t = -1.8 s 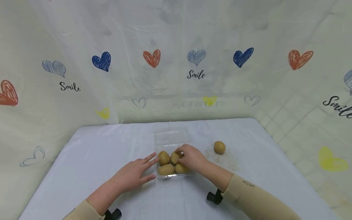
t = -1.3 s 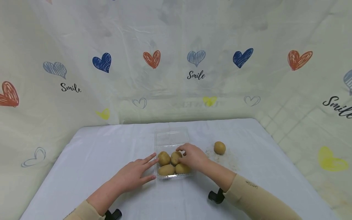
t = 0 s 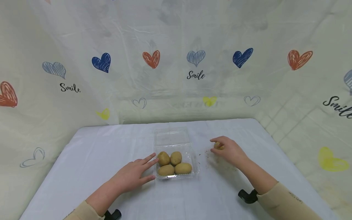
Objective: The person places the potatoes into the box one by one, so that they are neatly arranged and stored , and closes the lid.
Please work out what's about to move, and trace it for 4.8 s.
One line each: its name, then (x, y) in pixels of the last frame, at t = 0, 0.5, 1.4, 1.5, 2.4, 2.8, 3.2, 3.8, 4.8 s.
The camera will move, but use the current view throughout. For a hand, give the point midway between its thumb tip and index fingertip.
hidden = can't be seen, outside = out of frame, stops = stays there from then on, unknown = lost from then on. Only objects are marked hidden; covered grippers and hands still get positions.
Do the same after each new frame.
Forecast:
round yellow-brown potato: (219, 147) (219, 148) (220, 148) (219, 147) (205, 146) (194, 148) (189, 153) (187, 156) (187, 157)
right hand: (216, 146) (224, 146) (222, 148) (222, 148) (208, 147) (197, 150) (192, 155) stops

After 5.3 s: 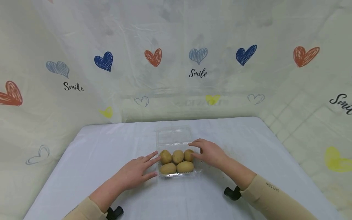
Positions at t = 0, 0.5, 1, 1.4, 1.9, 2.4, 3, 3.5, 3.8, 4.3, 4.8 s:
left hand: (164, 166) (162, 156) (160, 148) (159, 147) (162, 148) (162, 146) (158, 149) (158, 151) (158, 153) (160, 159) (163, 165)
right hand: (195, 151) (200, 147) (200, 144) (199, 145) (197, 145) (198, 144) (202, 147) (205, 148) (206, 151) (206, 155) (204, 159)

